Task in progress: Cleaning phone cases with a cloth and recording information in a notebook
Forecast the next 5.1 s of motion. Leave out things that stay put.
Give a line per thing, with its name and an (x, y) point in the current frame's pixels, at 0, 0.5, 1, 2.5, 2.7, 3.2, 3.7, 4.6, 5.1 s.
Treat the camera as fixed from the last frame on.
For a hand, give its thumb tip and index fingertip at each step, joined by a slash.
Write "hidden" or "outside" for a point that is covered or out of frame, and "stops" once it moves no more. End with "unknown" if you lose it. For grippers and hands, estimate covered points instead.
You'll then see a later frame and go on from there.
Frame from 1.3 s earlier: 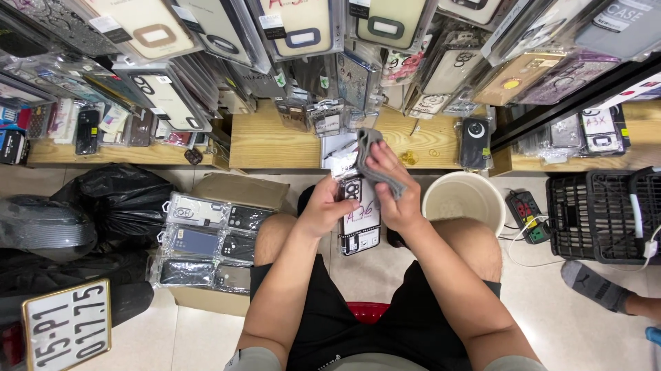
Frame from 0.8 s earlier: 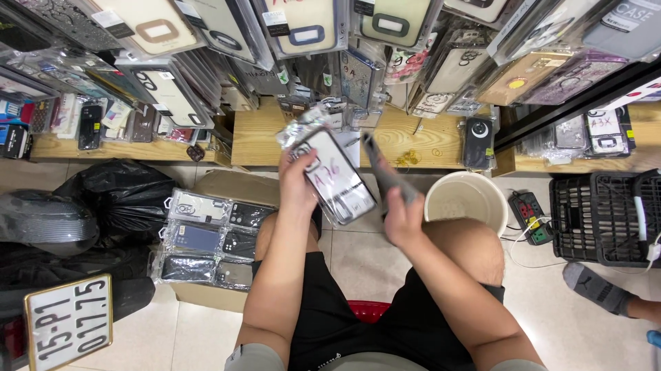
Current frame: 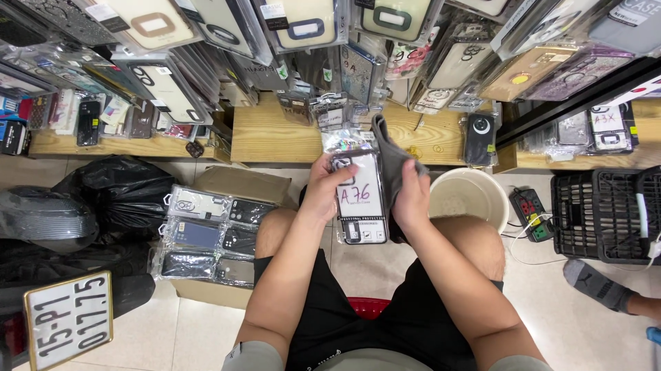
packaged phone case marked A76: (357, 190) (338, 178) (362, 172) (334, 162) (335, 164) (365, 197) (320, 161) (366, 193) hidden
gray cleaning cloth: (393, 163) (370, 179) (400, 164) (332, 205) (334, 201) (390, 157) (333, 209) (392, 165) (369, 170)
left hand: (358, 169)/(349, 153) (335, 154)/(327, 144) (345, 174)/(350, 147) (325, 151)/(343, 150) (331, 149)/(331, 133) (370, 166)/(368, 146) (312, 146)/(312, 141) (385, 198)/(384, 159) (374, 200)/(373, 193)
right hand: (394, 151)/(392, 155) (366, 185)/(357, 163) (416, 155)/(405, 163) (335, 255)/(317, 218) (338, 244)/(323, 210) (406, 171)/(388, 150) (334, 229)/(326, 201) (423, 173)/(399, 173) (362, 212)/(348, 174)

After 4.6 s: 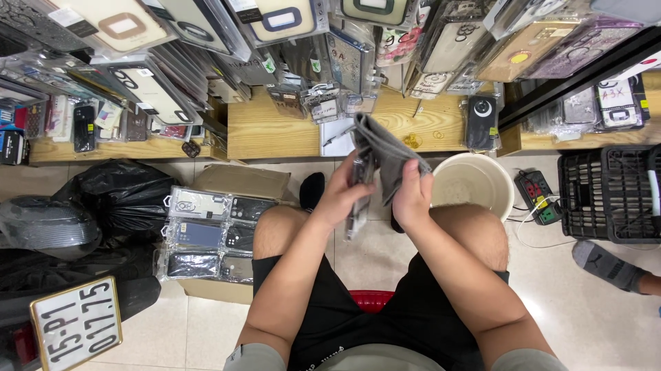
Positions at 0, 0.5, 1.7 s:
packaged phone case marked A76: (360, 185) hidden (342, 165)
gray cleaning cloth: (386, 155) (360, 163) (410, 137)
left hand: (379, 190)/(377, 149) (369, 192)/(368, 185) (347, 180)/(349, 152)
right hand: (418, 162)/(394, 162) (353, 208)/(338, 168) (411, 152)/(410, 132)

